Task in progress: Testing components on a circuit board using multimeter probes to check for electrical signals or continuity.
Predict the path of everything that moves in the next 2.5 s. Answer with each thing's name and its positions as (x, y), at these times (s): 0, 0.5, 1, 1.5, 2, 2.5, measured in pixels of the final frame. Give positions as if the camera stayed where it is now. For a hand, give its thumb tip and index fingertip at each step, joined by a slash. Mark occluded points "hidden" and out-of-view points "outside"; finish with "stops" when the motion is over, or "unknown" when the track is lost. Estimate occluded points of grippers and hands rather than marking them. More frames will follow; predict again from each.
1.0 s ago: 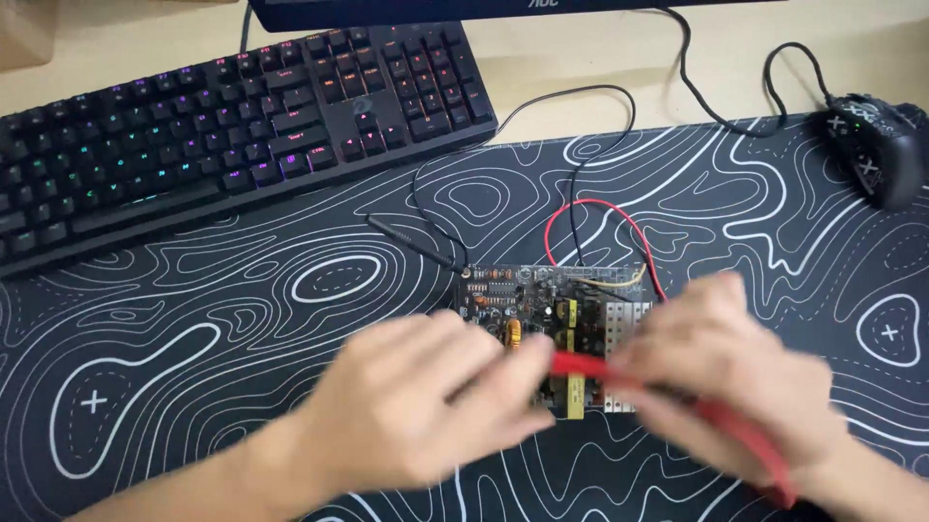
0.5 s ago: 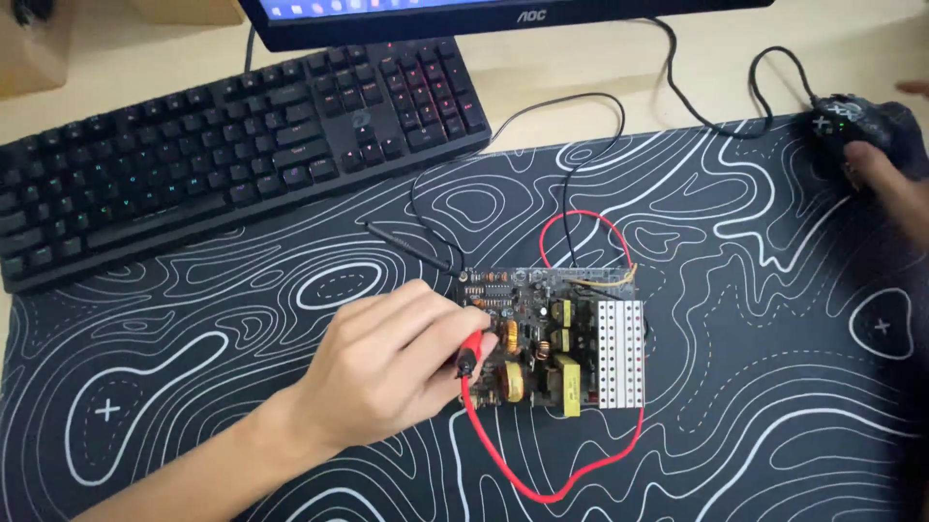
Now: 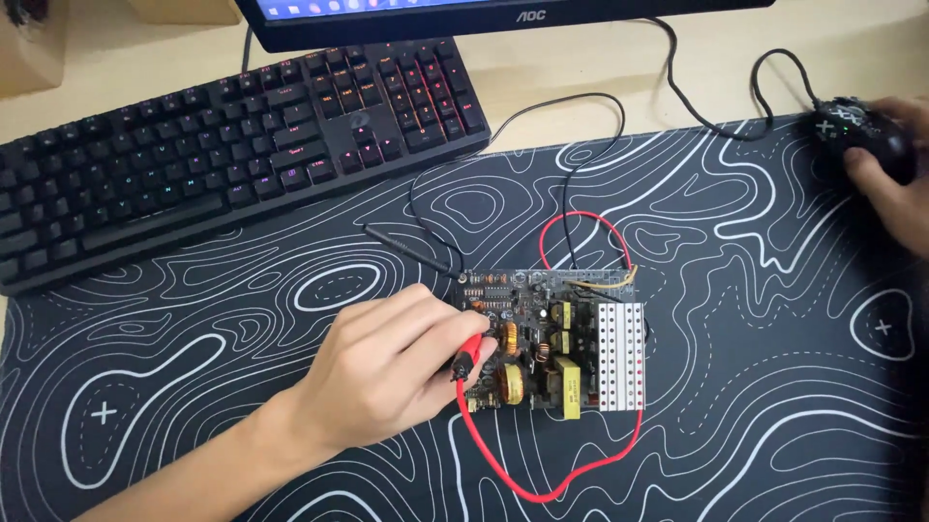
red multimeter probe: (466, 355) (467, 354) (466, 354) (469, 348) (507, 289) (563, 208)
left hand: (486, 342)/(474, 327) (487, 337)/(476, 331) (487, 340)/(476, 328) (487, 339)/(474, 321) (494, 312)/(455, 329) (461, 328)/(440, 346)
right hand: (851, 154)/(874, 107) (850, 155)/(869, 110) (852, 154)/(868, 107) (855, 151)/(885, 104) (493, 317)/(475, 292) (554, 191)/(555, 211)

